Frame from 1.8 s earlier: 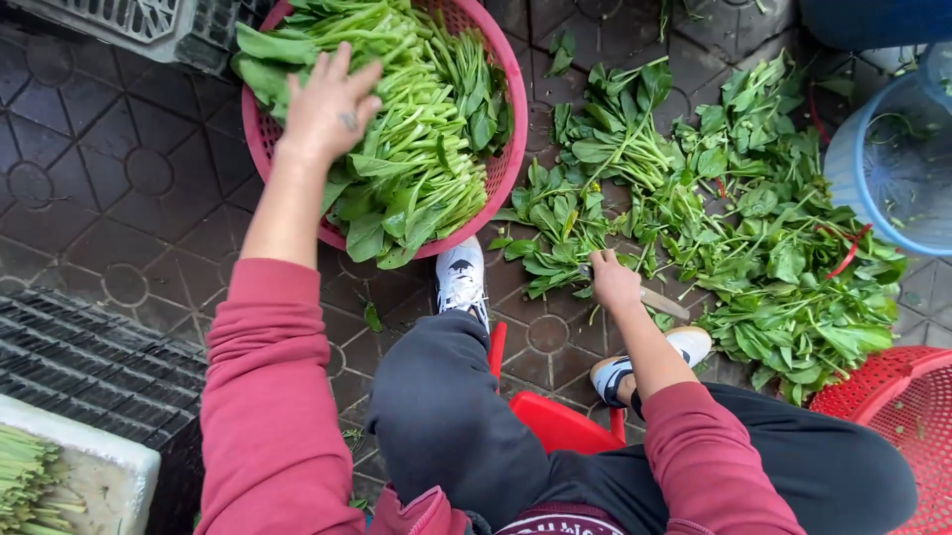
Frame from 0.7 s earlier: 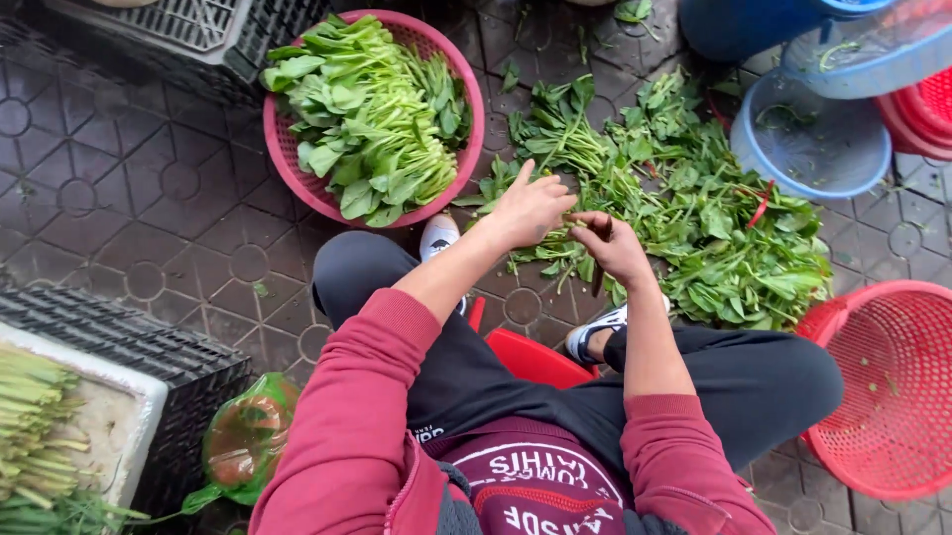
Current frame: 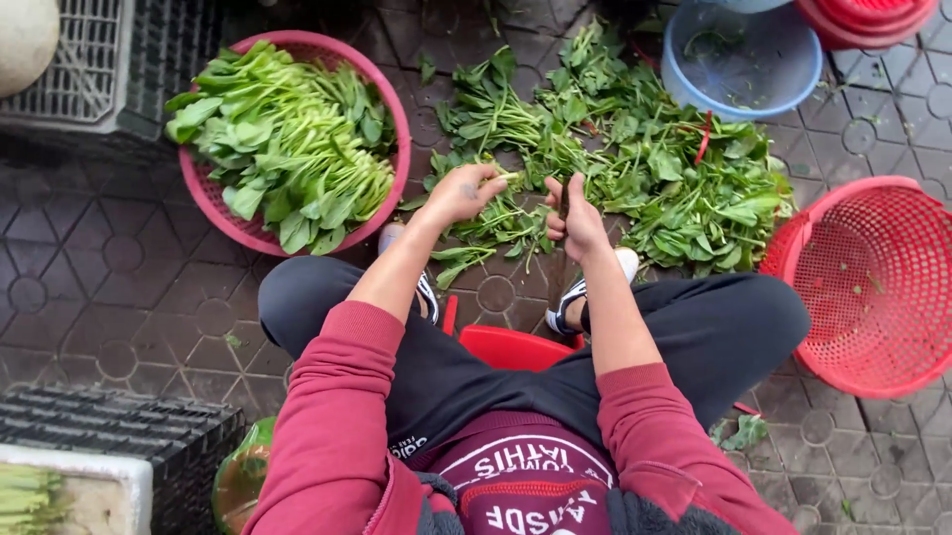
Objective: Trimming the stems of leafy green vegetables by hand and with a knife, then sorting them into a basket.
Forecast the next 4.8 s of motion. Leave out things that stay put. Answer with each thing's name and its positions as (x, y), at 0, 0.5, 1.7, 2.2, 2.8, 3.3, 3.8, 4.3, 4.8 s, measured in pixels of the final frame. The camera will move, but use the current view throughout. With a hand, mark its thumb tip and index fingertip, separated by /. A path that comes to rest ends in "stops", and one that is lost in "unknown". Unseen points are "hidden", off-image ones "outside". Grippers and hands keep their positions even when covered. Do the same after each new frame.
small knife: (564, 215) (549, 252) (543, 280) (546, 201) (569, 242) (555, 242) (542, 251) (579, 252) (576, 238)
bunch of leafy greens with a yellow flower: (491, 190) (518, 185) (447, 137) (477, 176) (495, 207) (493, 203) (488, 205) (458, 136) (498, 193)
left hand: (506, 182)/(501, 187) (542, 179)/(542, 187) (454, 145)/(452, 138) (499, 181)/(483, 184) (537, 183)/(529, 201) (530, 186)/(523, 200) (517, 190)/(510, 203) (482, 117)/(496, 126) (518, 201)/(517, 197)
right hand: (579, 170)/(547, 179) (552, 177)/(549, 165) (496, 246)/(501, 242) (515, 197)/(514, 192) (537, 183)/(542, 171) (563, 170)/(541, 162) (528, 184)/(522, 175) (532, 235)/(525, 228) (535, 200)/(536, 195)

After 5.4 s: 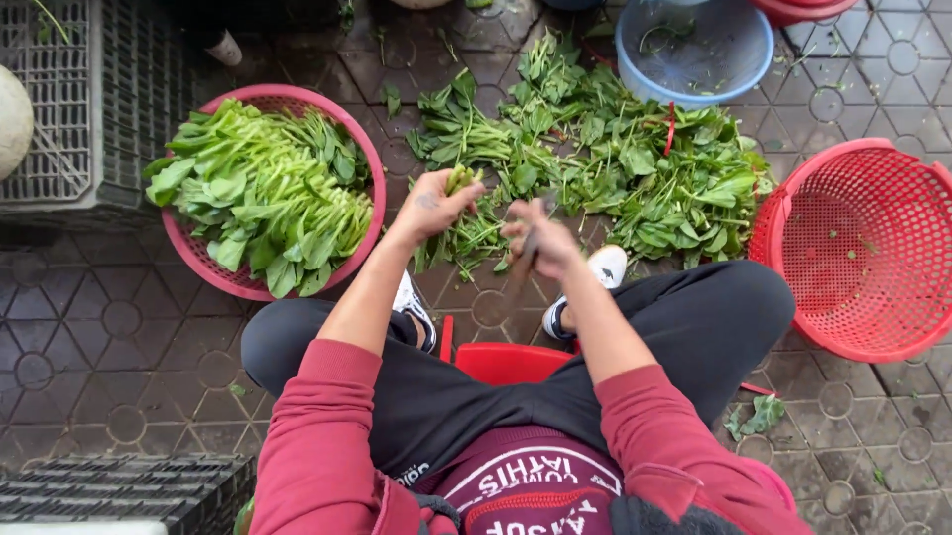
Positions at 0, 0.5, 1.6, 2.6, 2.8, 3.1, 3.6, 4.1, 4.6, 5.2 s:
small knife: (525, 256) (514, 247) (558, 242) (535, 267) (525, 249) (529, 249) (534, 248) (583, 242) (551, 249) (554, 258)
bunch of leafy greens with a yellow flower: (451, 201) (451, 214) (377, 143) (478, 203) (464, 191) (386, 147) (403, 140) (489, 186) (479, 186) (480, 196)
left hand: (482, 189)/(478, 200) (483, 208)/(476, 222) (403, 124)/(404, 125) (506, 207)/(498, 209) (498, 196)/(491, 200) (413, 130)/(416, 138) (429, 123)/(423, 116) (527, 195)/(519, 196) (518, 183)/(515, 189) (519, 191)/(515, 197)
right hand: (536, 194)/(511, 205) (500, 212)/(487, 192) (514, 231)/(510, 224) (518, 201)/(511, 193) (537, 170)/(530, 167) (480, 249)/(487, 253) (501, 206)/(504, 205) (550, 181)/(550, 189) (537, 187)/(534, 171) (538, 194)/(538, 198)

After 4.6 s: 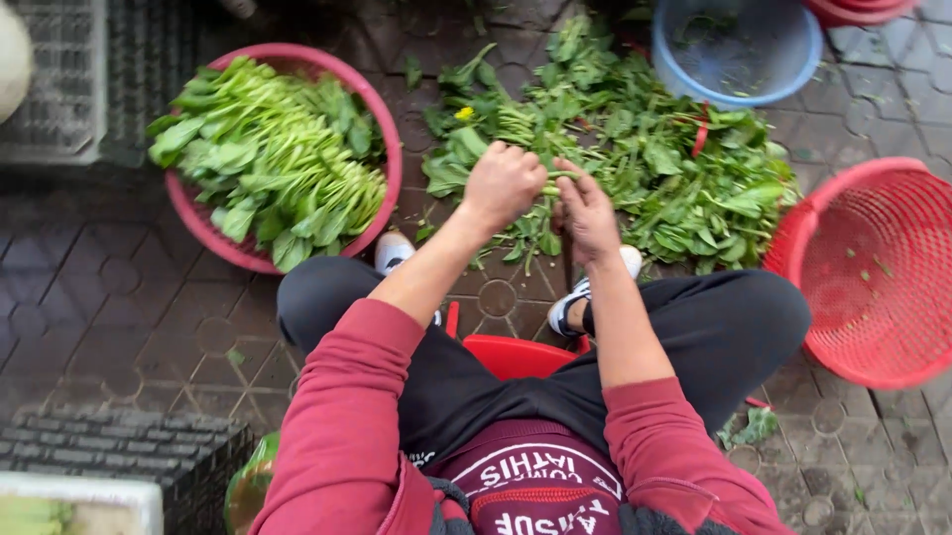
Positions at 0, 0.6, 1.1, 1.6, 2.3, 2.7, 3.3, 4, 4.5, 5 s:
small knife: (567, 245) (569, 256) (553, 266) (543, 271) (550, 246) (550, 200) (533, 248) (540, 226) hidden hidden
bunch of leafy greens with a yellow flower: (498, 172) (498, 183) (487, 198) (475, 222) (494, 204) (489, 200) (478, 186) (339, 96) (353, 103) (343, 105)
left hand: (540, 173)/(536, 179) (540, 181)/(534, 187) (524, 204)/(520, 211) (507, 219)/(497, 216) (530, 161)/(526, 165) (522, 186)/(512, 172) (495, 145)/(499, 147) (336, 43)/(317, 42) (347, 80)/(311, 95) (309, 59)/(281, 68)
right hand: (560, 180)/(558, 162) (560, 187)/(559, 190) (540, 194)/(544, 204) (519, 199)/(526, 208) (518, 198)/(529, 180) (514, 195)/(516, 186) (491, 177)/(497, 171) (516, 168)/(514, 163) (381, 100)/(382, 72) (347, 128)/(349, 104)

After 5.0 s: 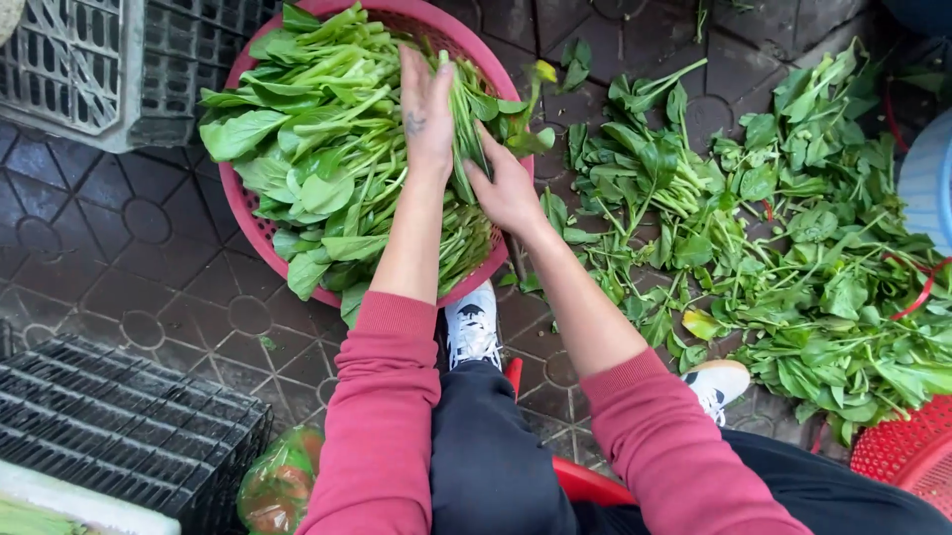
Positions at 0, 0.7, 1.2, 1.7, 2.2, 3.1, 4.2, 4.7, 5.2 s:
small knife: hidden (527, 233) (505, 138) (665, 288) (719, 254) (702, 425) hidden hidden (690, 434)
handful of dark leafy greens: (640, 166) (640, 166) (640, 166) (656, 166) (636, 159) (627, 349) (627, 381) stops
bunch of thick-stemmed leafy greens: hidden hidden hidden hidden hidden hidden (622, 380) outside (644, 371)
left hand: (449, 62)/(399, 44) (482, 147)/(456, 106) (480, 160)/(473, 133) (498, 231)/(491, 170) (425, 367)/(403, 337) (655, 361)/(672, 333) (725, 448)/(689, 429) outside (689, 374)/(675, 352)
right hand: (467, 163)/(477, 120) (485, 165)/(490, 137) (492, 144)/(481, 109) (680, 210)/(687, 201) (658, 212)/(672, 195) (683, 356)/(685, 343) (754, 344)/(758, 307) (580, 324)/(597, 307) (657, 399)/(677, 400)

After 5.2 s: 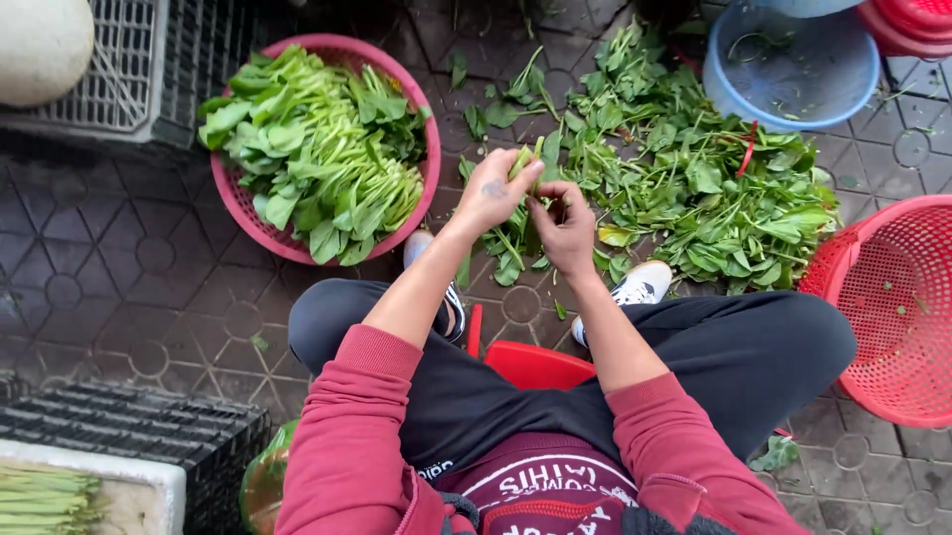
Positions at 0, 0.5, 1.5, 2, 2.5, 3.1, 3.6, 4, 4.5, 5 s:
small knife: (561, 215) (584, 252) hidden hidden (613, 260) (614, 274) (579, 253) (589, 244) hidden hidden
bunch of thick-stemmed leafy greens: (513, 178) (537, 189) (475, 127) (482, 112) (542, 189) (512, 190) (497, 152) (503, 178) (469, 114) (566, 238)
left hand: (539, 165)/(533, 166) (572, 177)/(564, 202) (483, 87)/(492, 93) (517, 97)/(519, 97) (584, 203)/(578, 201) (543, 155)/(550, 157) (553, 167)/(542, 164) (563, 200)/(561, 195) (462, 86)/(469, 82) (608, 250)/(598, 251)
right hand: (529, 196)/(540, 190) (588, 174)/(572, 152) (584, 214)/(586, 208) (553, 219)/(557, 218) (589, 209)/(602, 191) (612, 196)/(619, 193) (568, 180)/(562, 156) (601, 159)/(593, 158) (537, 247)/(546, 240) (537, 243)/(542, 232)

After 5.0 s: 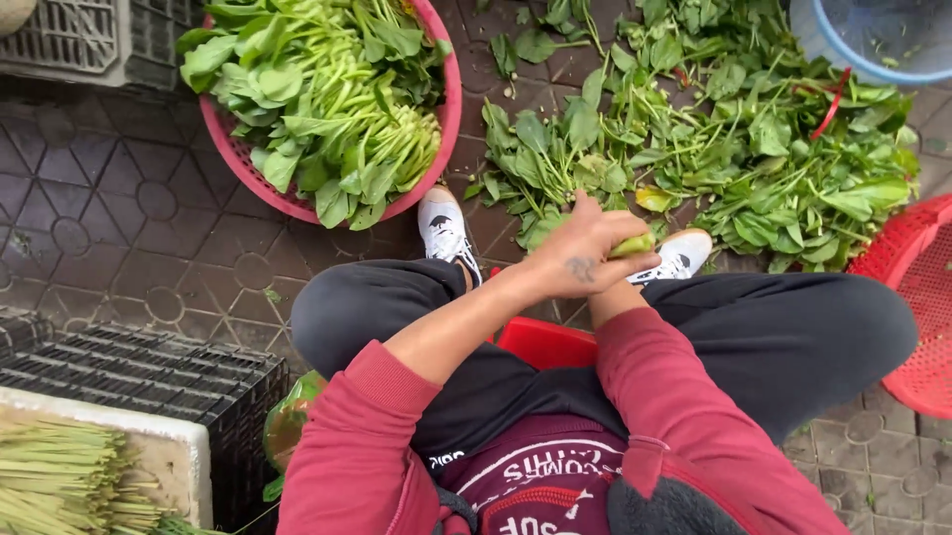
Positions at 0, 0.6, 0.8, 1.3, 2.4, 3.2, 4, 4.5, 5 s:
small knife: hidden (682, 186) (711, 190) (623, 263) hidden (647, 250) (648, 241) (648, 236) (650, 260)
bunch of thick-stemmed leafy greens: (610, 242) (559, 166) (546, 177) (545, 169) (460, 125) (576, 169) (520, 118) (537, 122) (593, 177)
left hand: (661, 263)/(647, 260) (627, 185)/(624, 191) (603, 182)/(597, 190) (602, 175)/(605, 168) (490, 104)/(508, 105) (631, 186)/(622, 185) (551, 113)/(562, 104) (615, 148)/(622, 146) (642, 184)/(634, 184)
right hand: (565, 208)/(572, 194) (654, 172)/(660, 165) (703, 165)/(702, 165) (620, 183)/(620, 156) (544, 228)/(551, 229) (709, 176)/(644, 159) (563, 206)/(576, 197) (620, 166)/(618, 171) (690, 184)/(658, 160)

